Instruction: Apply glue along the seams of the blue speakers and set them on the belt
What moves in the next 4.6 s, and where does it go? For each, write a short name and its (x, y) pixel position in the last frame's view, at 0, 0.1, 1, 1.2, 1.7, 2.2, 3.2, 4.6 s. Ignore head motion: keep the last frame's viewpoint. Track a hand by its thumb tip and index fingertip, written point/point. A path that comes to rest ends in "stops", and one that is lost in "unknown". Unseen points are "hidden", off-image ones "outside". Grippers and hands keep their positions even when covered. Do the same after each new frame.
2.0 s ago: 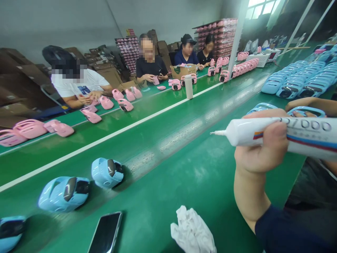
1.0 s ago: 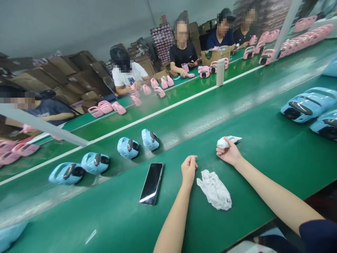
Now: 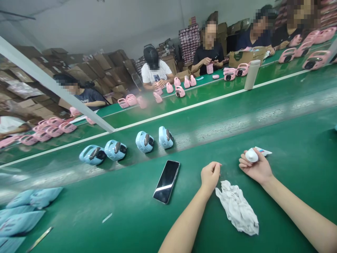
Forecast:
white glue tube: (256, 155) (255, 154) (246, 151) (244, 149) (245, 149) (244, 150) (245, 151) (248, 152)
right hand: (250, 149)/(250, 155) (249, 149)/(246, 152) (246, 149)/(241, 147) (243, 150)/(240, 146) (248, 147)/(240, 147) (244, 147)/(238, 148) (245, 147)/(238, 148) (248, 147)/(240, 148)

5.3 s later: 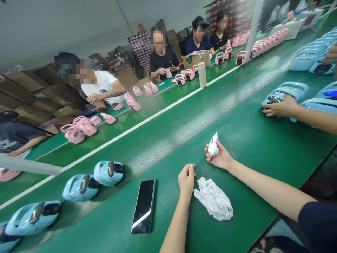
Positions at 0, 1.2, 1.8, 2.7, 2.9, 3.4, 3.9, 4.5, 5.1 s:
left hand: (192, 164)/(195, 167) (192, 164)/(195, 166) (190, 168)/(193, 164) (190, 170)/(195, 165) (192, 167)/(194, 166) (193, 166)/(195, 166) (190, 172)/(196, 165) stops

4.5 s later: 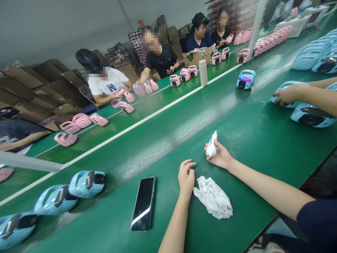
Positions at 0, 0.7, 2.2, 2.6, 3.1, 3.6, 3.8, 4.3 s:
left hand: (189, 170)/(196, 165) (190, 170)/(196, 164) (190, 170)/(196, 165) (190, 170)/(196, 165) (190, 171)/(196, 165) (191, 169)/(196, 165) (195, 164)/(195, 164) (195, 165)/(197, 166)
right hand: (211, 140)/(206, 145) (212, 140)/(206, 145) (211, 140)/(206, 145) (211, 140)/(206, 145) (212, 140)/(206, 145) (212, 140)/(206, 145) (212, 141)/(206, 145) (218, 137)/(211, 146)

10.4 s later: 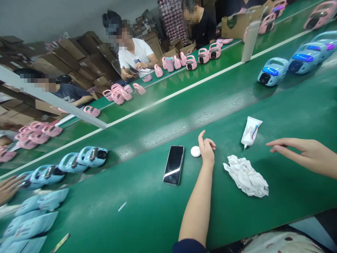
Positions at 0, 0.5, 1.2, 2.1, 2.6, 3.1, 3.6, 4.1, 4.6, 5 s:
round white earbud case: (196, 151) (196, 151) (210, 164) (213, 167) (207, 164) (212, 164) (216, 164) (219, 167) (193, 153) (196, 153)
white earbud: hidden hidden hidden hidden hidden (232, 162) (221, 163) hidden hidden hidden
left hand: (206, 140)/(205, 131) (194, 151)/(192, 147) (211, 165)/(206, 154) (218, 177)/(209, 161) (212, 173)/(200, 156) (215, 173)/(207, 159) (218, 174)/(217, 160) (222, 176)/(207, 155) (197, 156)/(190, 152) (197, 156)/(191, 150)
right hand: (274, 150)/(266, 148) (268, 166)/(259, 163) (217, 165)/(212, 159) unknown

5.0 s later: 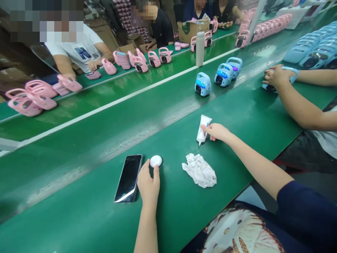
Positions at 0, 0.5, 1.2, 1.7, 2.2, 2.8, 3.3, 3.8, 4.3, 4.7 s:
white glue tube: (203, 129) (206, 126) (220, 149) (195, 147) (197, 144) (210, 145) (228, 131) (242, 133) (238, 135) (245, 129)
blue speaker with handle: (203, 84) (203, 84) (203, 84) (203, 84) (203, 84) (203, 84) (203, 84) (203, 84) (203, 85) (203, 119)
left hand: (156, 166)/(151, 159) (156, 166)/(151, 159) (193, 184)/(194, 181) (184, 174)/(186, 171) (186, 174)/(187, 172) (190, 178)/(191, 179) (178, 147)/(177, 146) (184, 81)/(181, 79) (183, 92)/(182, 90) (175, 124)/(158, 110)
right hand: (202, 128)/(206, 133) (204, 118)/(199, 129) (204, 166)/(205, 157) (184, 160)/(188, 155) (185, 155)/(186, 150) (199, 151)/(199, 146) (228, 130)/(219, 128) (244, 129)/(233, 133) (239, 127)/(226, 133) (251, 129)/(230, 131)

